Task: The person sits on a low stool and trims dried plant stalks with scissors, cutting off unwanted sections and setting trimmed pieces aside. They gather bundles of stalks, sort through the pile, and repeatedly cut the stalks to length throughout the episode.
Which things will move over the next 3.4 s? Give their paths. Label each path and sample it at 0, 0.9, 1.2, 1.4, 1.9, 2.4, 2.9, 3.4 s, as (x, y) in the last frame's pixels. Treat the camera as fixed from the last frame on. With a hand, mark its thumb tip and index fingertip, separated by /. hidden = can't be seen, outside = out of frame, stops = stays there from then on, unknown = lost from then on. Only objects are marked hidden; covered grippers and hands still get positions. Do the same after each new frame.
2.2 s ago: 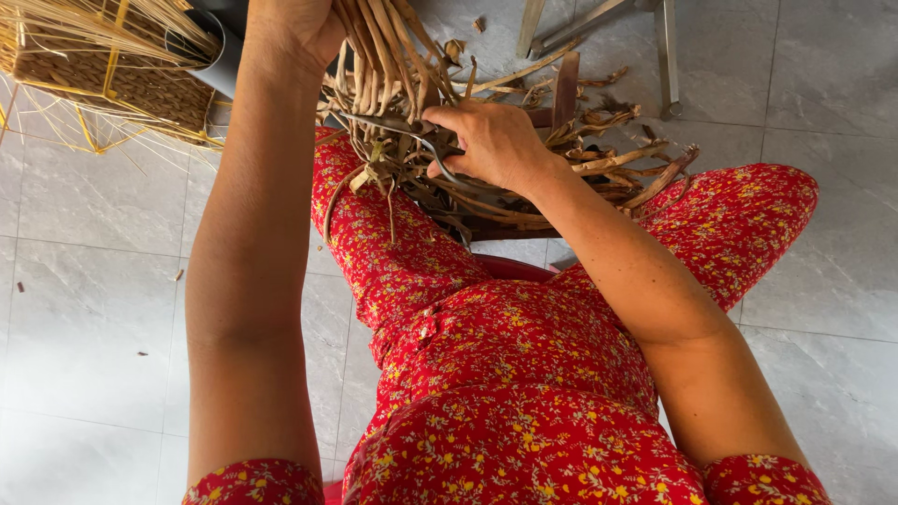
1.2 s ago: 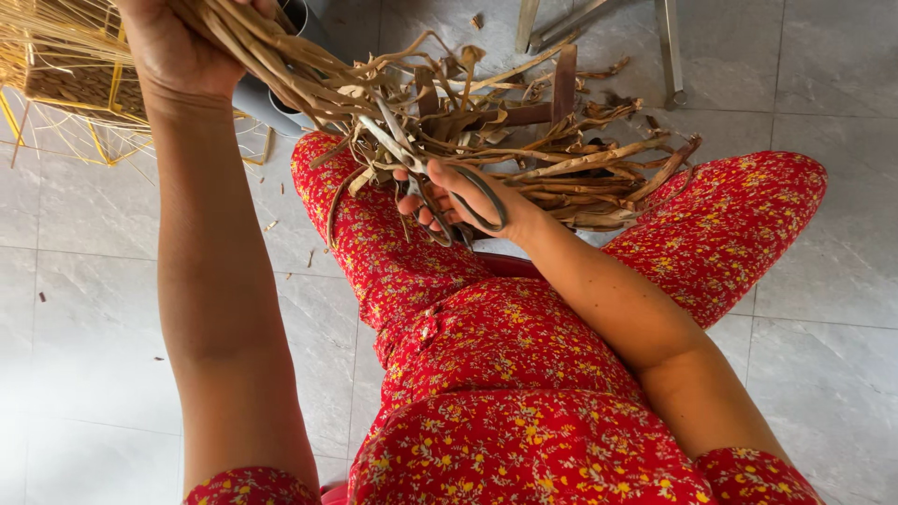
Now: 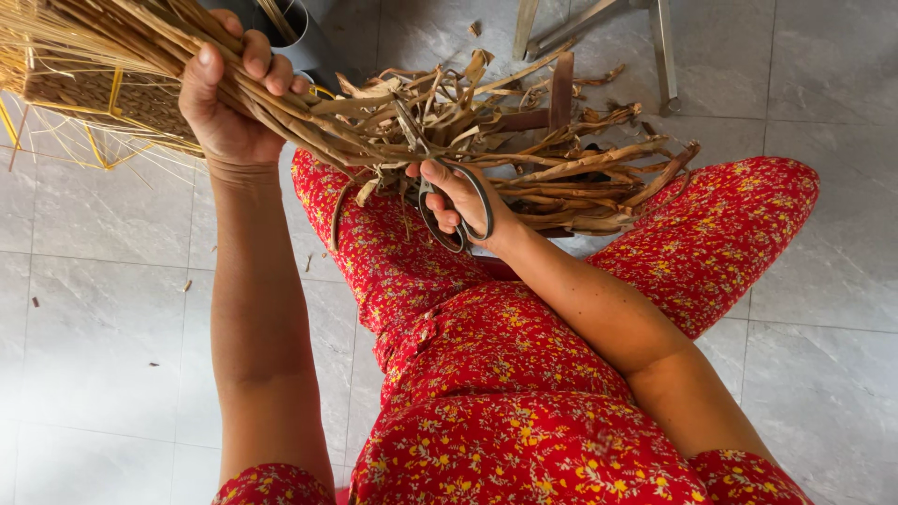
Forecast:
metal scissors with dark handles: (431, 168) (481, 146) (588, 32) (617, 19) outside (544, 78) (544, 171) (495, 181)
large bundle of long dried stalks: (246, 84) (303, 97) (399, 120) (470, 118) (455, 32) (412, 9) (301, 39) (317, 38)
left hand: (201, 53)/(232, 44) (312, 64)/(325, 46) (427, 116)/(426, 94) (504, 139)/(504, 84) outside outside outside outside
right hand: (428, 163)/(411, 176) (474, 139)/(458, 155) (576, 17)/outside unknown

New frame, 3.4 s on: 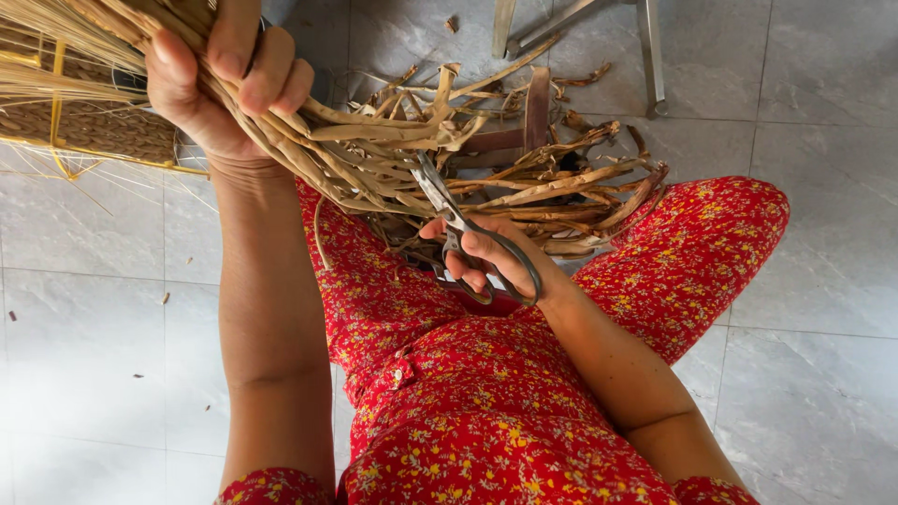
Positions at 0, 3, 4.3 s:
metal scissors with dark handles: (460, 229) (618, 91) (632, 207)
left hand: (155, 49)/(212, 52) (356, 46)/(370, 35) (465, 179)/(464, 172)
right hand: (470, 236)/(431, 235) (604, 84)/(592, 86) (612, 216)/(610, 186)

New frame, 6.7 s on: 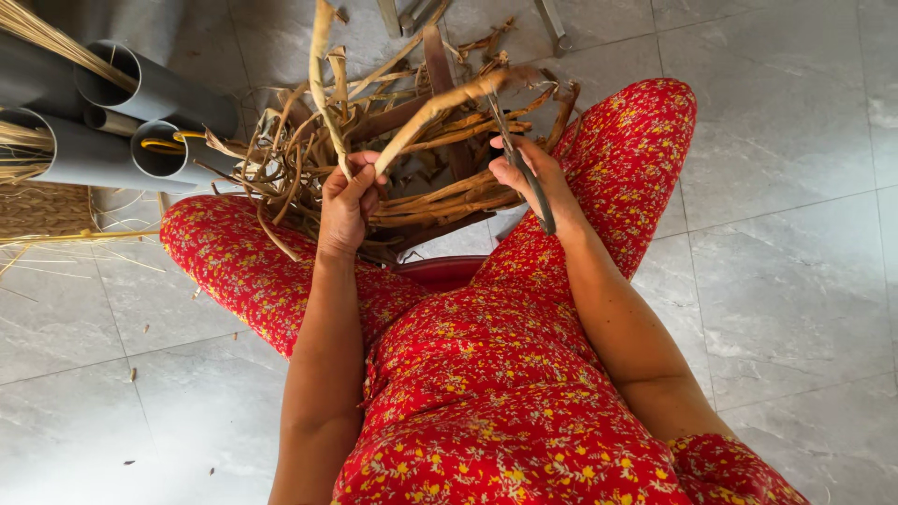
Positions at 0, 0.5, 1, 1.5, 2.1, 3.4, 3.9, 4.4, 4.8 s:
metal scissors with dark handles: (515, 154) (524, 145) (565, 136) (585, 127) (588, 132) (510, 162) (513, 162) (517, 159) (510, 182)
small bunch of short dried stalks: (386, 133) (445, 141) (473, 171) (445, 139) (396, 100) (391, 118) (411, 124) stops
left hand: (369, 168)/(375, 157) (421, 183)/(408, 178) (447, 209)/(431, 189) (426, 181)/(415, 171) (409, 151)/(400, 132) (402, 170)/(401, 156) (412, 177)/(414, 168) (395, 165)/(406, 160) (404, 171)/(409, 163)
right hand: (498, 164)/(496, 142) (506, 158)/(504, 151) (555, 126)/(539, 127) (581, 120)/(559, 118) (579, 110)/(562, 108) (490, 184)/(492, 148) (490, 179)/(497, 153) (492, 170)/(496, 145) (480, 189)/(484, 156)

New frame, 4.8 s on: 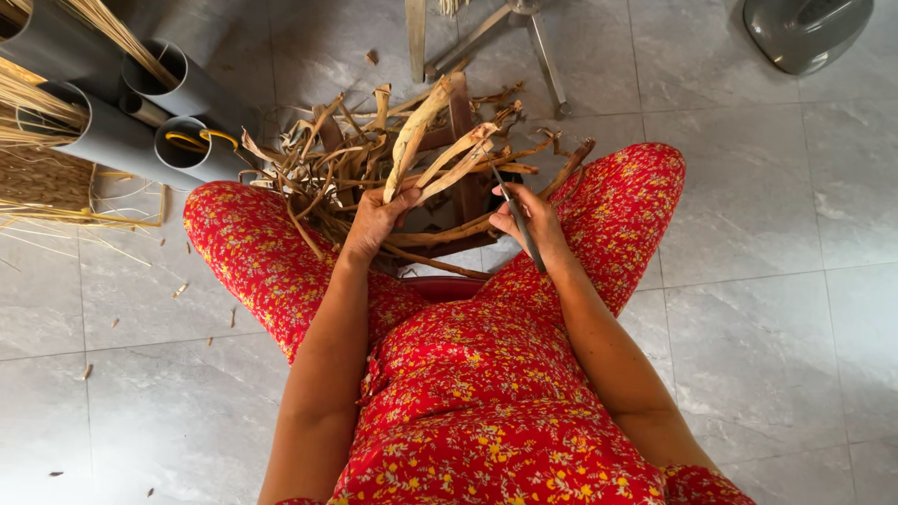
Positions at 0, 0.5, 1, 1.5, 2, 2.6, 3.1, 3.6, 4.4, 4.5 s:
metal scissors with dark handles: (515, 213) (511, 203) (509, 204) (555, 183) (561, 185) (557, 184) (558, 186) (559, 183) (514, 200) (515, 198)
small bunch of short dried stalks: (425, 147) (424, 144) (442, 158) (470, 200) (478, 241) (477, 241) (476, 227) (384, 127) (393, 139) (392, 140)
left hand: (419, 190)/(423, 186) (418, 185)/(418, 178) (428, 198)/(427, 190) (445, 235)/(435, 221) (443, 258)/(436, 246) (434, 249)/(435, 244) (440, 236)/(433, 224) (403, 175)/(405, 166) (400, 180)/(392, 174) (398, 181)/(391, 175)
right hand: (487, 215)/(493, 187) (490, 219)/(500, 193) (487, 219)/(497, 195) (542, 181)/(536, 178) (547, 175)/(541, 170) (543, 174)/(538, 167) (542, 174)/(539, 169) (544, 183)/(541, 173) (494, 214)/(500, 182) (493, 213)/(500, 181)

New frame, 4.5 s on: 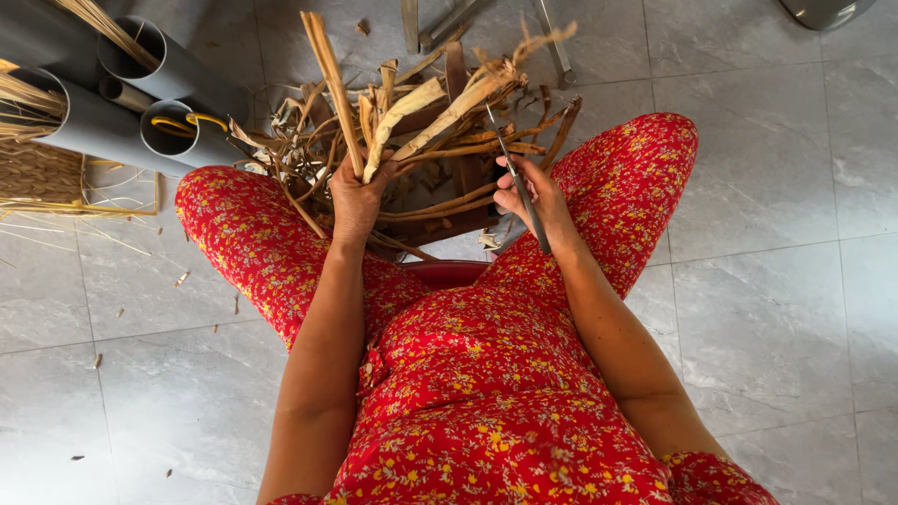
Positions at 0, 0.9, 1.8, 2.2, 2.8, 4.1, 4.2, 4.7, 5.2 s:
metal scissors with dark handles: (516, 177) (539, 183) (466, 256) (463, 252) (487, 196) (485, 171) (499, 168) (457, 195) (440, 226)
small bunch of short dried stalks: (386, 119) (376, 112) (318, 112) (325, 101) (409, 127) (323, 114) (284, 112) (384, 77) (413, 92)
left hand: (394, 162)/(387, 156) (393, 158)/(381, 151) (356, 132)/(355, 128) (364, 140)/(361, 136) (409, 180)/(400, 170) (361, 164)/(366, 163) (339, 153)/(342, 155) (405, 133)/(403, 127) (437, 167)/(428, 154)
right hand: (494, 194)/(501, 159) (516, 176)/(512, 167) (460, 283)/(462, 238) (472, 260)/(454, 237) (493, 218)/(481, 178) (470, 168)/(468, 170) (472, 172)/(487, 153) (445, 218)/(463, 178) (433, 253)/(436, 211)

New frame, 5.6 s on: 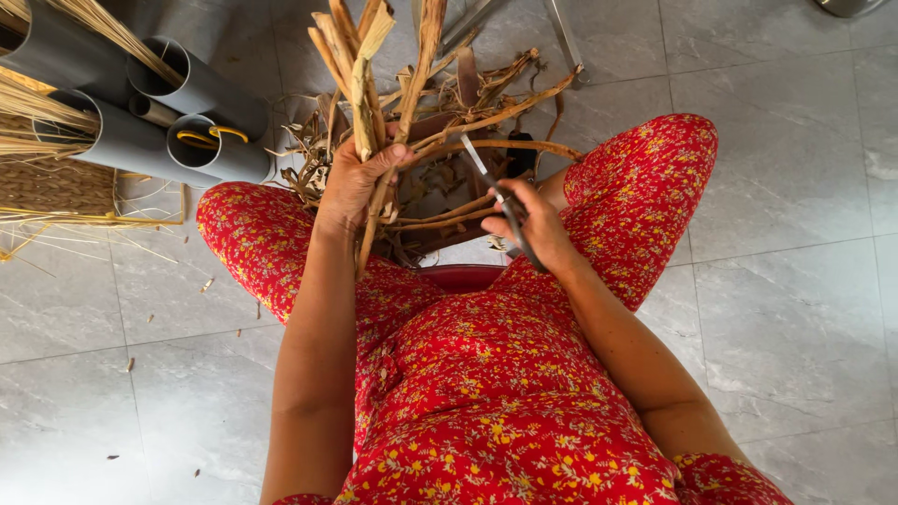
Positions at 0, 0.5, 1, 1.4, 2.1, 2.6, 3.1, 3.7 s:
metal scissors with dark handles: (501, 196) (534, 159) (565, 160) (590, 160) (616, 154) (516, 197) (526, 188) (517, 195)
small bunch of short dried stalks: (372, 91) (414, 111) (449, 128) (481, 144) (423, 138) (397, 135) (421, 145) (419, 141)
left hand: (401, 148)/(399, 129) (434, 172)/(426, 151) (450, 183)/(439, 173) (459, 200)/(449, 181) (431, 192)/(429, 179) (416, 189)/(412, 179) (428, 204)/(431, 188) (426, 197)/(425, 180)
right hand: (480, 226)/(489, 188) (505, 177)/(527, 137) (542, 173)/(549, 160) (579, 150)/(573, 151) (609, 151)/(597, 143) (498, 219)/(504, 188) (505, 208)/(515, 188) (496, 215)/(508, 195)

